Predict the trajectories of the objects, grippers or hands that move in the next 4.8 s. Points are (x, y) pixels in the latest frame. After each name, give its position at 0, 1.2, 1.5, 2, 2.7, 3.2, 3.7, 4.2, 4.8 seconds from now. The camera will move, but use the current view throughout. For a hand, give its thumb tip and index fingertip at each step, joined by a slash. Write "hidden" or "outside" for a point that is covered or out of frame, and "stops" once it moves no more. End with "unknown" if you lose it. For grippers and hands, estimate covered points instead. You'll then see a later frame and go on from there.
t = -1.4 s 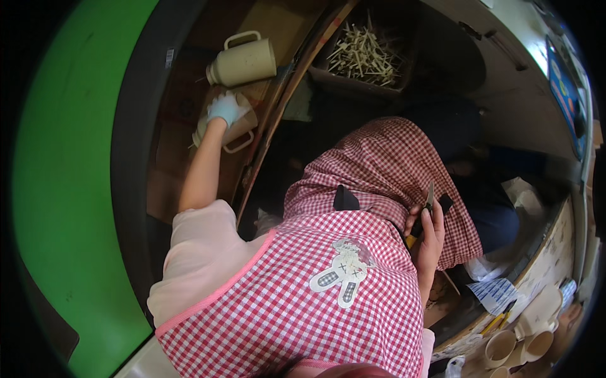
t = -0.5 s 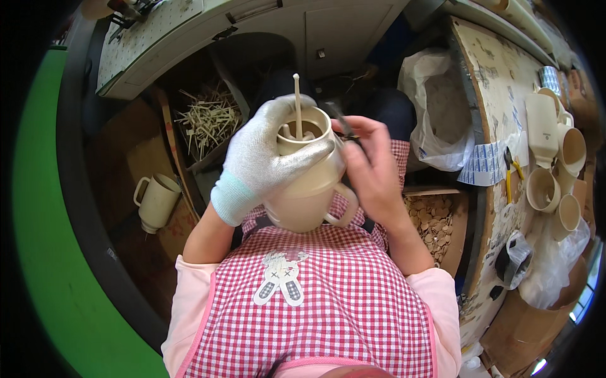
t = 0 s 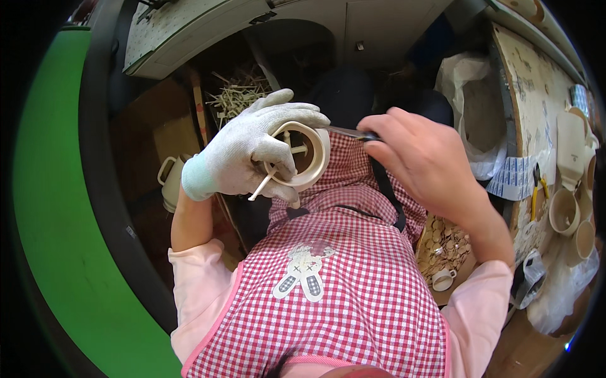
cream plastic jug shell: (297, 156) (282, 143) (200, 105) (166, 114) (293, 89) (308, 119) (314, 122) (316, 118) (288, 110)
yellow-handled knife: (365, 135) (370, 192) (461, 166) (544, 139) stops
translucent sealing ring: hidden hidden hidden hidden (467, 110) (441, 130) (442, 136) (409, 85) hidden
thin cream plastic sprue: (266, 180) (352, 192) (174, 107) hidden hidden hidden hidden hidden hidden
left hand: (291, 204)/(284, 170) (336, 189)/(342, 170) (200, 94)/(176, 83) (136, 128)/(121, 122) (318, 133)/(243, 33) (349, 161)/(293, 43) (346, 153)/(288, 42) (345, 152)/(296, 41) (353, 165)/(348, 72)
right hand: (373, 152)/(376, 130) (335, 179)/(341, 203) (492, 116)/(488, 99) (477, 109)/(478, 105) (475, 121)/(470, 112) (443, 128)/(446, 119) (452, 128)/(458, 127) (409, 123)/(399, 75) (356, 164)/(331, 137)

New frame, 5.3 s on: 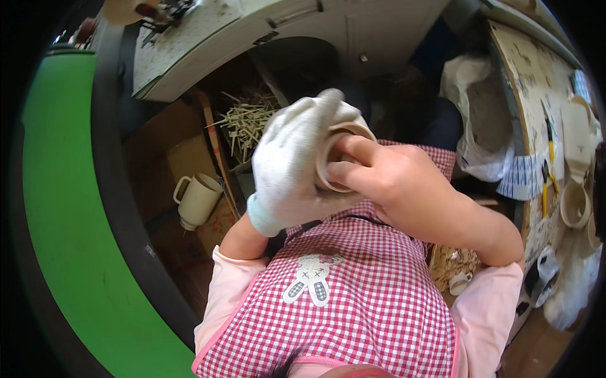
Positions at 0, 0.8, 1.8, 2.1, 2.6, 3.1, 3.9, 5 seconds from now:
cream plastic jug shell: (339, 146) (353, 155) (387, 127) (382, 125) (383, 130) (380, 130) (382, 121) (371, 116)
small tan disc: hidden hidden hidden hidden hidden (465, 212) (387, 161) (365, 143)
left hand: (357, 182)/(334, 93) (376, 197)/(372, 97) (355, 162)/(366, 146) (350, 153)/(357, 137) (349, 153)/(362, 141) (343, 147)/(358, 137) (379, 171)/(380, 153) (369, 158)/(365, 136)
right hand: (360, 189)/(333, 170) (367, 203)/(358, 184) (520, 177)/(528, 179) (501, 159)/(499, 160) (448, 205)/(455, 203) (468, 214)/(467, 214) (393, 162)/(395, 163) (377, 148)/(406, 148)

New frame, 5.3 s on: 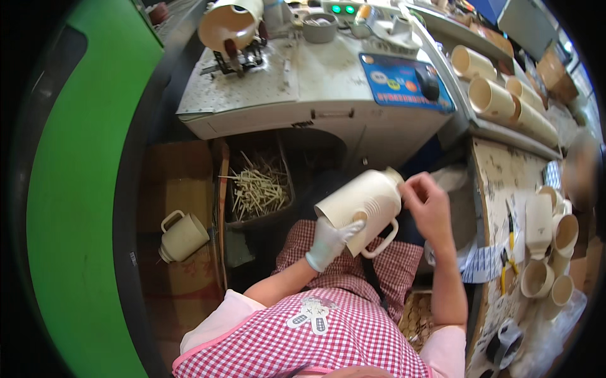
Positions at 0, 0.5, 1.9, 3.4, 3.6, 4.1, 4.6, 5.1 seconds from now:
cream plastic jug shell: (363, 208) (372, 237) (380, 228) (387, 214) (382, 216) (366, 218) (376, 223) (372, 217)
cream plastic jug shell: (230, 23) (230, 21) (485, 56) (481, 107) hidden hidden hidden hidden
small tan disc: (360, 218) (350, 233) (345, 227) (361, 226) (347, 224) (341, 220) (359, 226) (370, 223)
left hand: (364, 220)/(360, 207) (345, 234)/(363, 219) (344, 229)/(360, 215) (365, 222)/(366, 218) (352, 218)/(351, 210) (341, 227)/(344, 215) (356, 229)/(359, 222) (360, 225)/(364, 217)
right hand: (396, 186)/(402, 188) (242, 27)/(278, 17) (494, 71)/(491, 75) (471, 69)/(473, 70) (473, 172)/(470, 174) (454, 294)/(452, 292) (510, 255)/(511, 254) (508, 202)/(506, 196)

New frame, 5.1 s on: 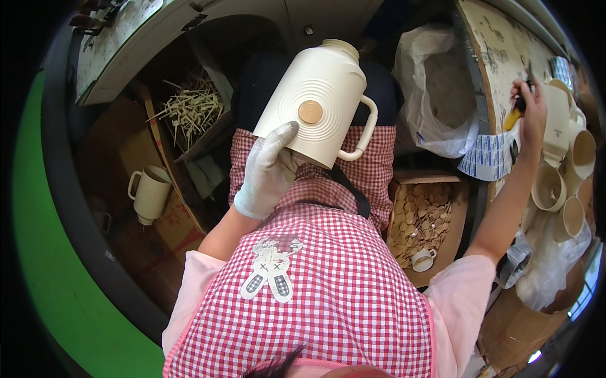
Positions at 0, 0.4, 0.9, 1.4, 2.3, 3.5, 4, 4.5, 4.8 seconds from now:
cream plastic jug shell: (312, 102) (308, 100) (309, 102) (333, 125) (144, 72) hidden hidden hidden hidden
cream plastic jug shell: (151, 194) (151, 194) (151, 194) (151, 194) (151, 194) (151, 194) (157, 187) (260, 167) (314, 184)
yellow-handled knife: (521, 102) (489, 132) (414, 191) (425, 142) hidden hidden (525, 132) stops
small tan disc: (311, 112) (317, 105) (320, 100) (302, 145) (131, 135) hidden hidden hidden hidden
thin cream plastic sprue: hidden hidden (143, 233) (143, 233) hidden hidden hidden (225, 68) (313, 96)
left hand: (291, 120)/(304, 105) (298, 116)/(309, 101) (311, 115)/(316, 104) (290, 146)/(300, 126) (151, 117)/(138, 92) (54, 113)/(56, 103) (134, 182)/(133, 177) (255, 233)/(266, 223) (300, 140)/(308, 94)
right hand: (519, 83)/(515, 75) (344, 136)/(326, 108) (352, 145)/(328, 107) (444, 98)/(422, 75) (525, 109)/(527, 97) (520, 107)/(524, 94) (466, 121)/(463, 105) (290, 101)/(263, 87) (334, 157)/(332, 113)

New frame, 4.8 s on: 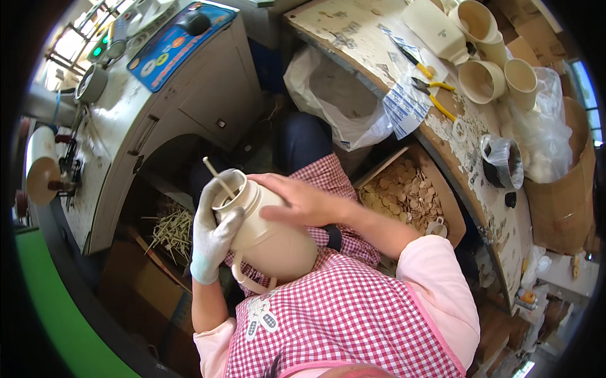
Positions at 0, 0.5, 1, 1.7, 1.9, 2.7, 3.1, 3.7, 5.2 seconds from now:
cream plastic jug shell: (265, 232) (164, 232) (219, 235) (202, 249) (209, 248) (194, 245) (116, 254) (187, 214) (167, 208)
yellow-handled knife: (413, 60) (405, 34) (220, 212) (252, 230) (277, 245) (257, 239) (376, 24) hidden (375, 39)
thin cream plastic sprue: (218, 177) (172, 275) (227, 256) (251, 257) (267, 258) (242, 245) (105, 280) hidden hidden
left hand: (236, 208)/(226, 176) (197, 256)/(170, 241) (232, 247)/(214, 240) (246, 250)/(232, 251) (255, 253)/(243, 248) (233, 236)/(222, 234) (127, 255)/(110, 268) (126, 239)/(125, 230) (199, 215)/(126, 189)
right hand: (267, 205)/(255, 177) (397, 42)/(395, 43) (239, 211)/(244, 203) (251, 229)/(278, 237) (260, 245)/(282, 252) (239, 233)/(261, 246) (377, 31)/(378, 30) (389, 179)/(393, 182) (241, 147)/(219, 127)

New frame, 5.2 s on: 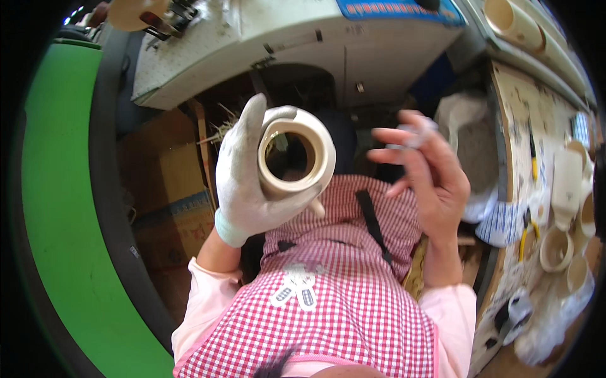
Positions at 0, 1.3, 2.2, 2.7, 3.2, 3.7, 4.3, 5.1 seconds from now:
cream plastic jug shell: (135, 11) (135, 11) hidden outside outside outside hidden hidden
cream plastic jug shell: (294, 156) (337, 149) (373, 159) (387, 145) (389, 136) (385, 145) (365, 158) (368, 168)
left hand: (314, 182)/(258, 97) (280, 157)/(310, 135) (334, 151)/(354, 142) (348, 143)/(363, 138) (349, 137)/(364, 136) (350, 141)/(361, 131) (340, 166)/(352, 150) (350, 189)/(358, 176)
right hand: (407, 164)/(406, 128) (419, 94)/(418, 95) unknown

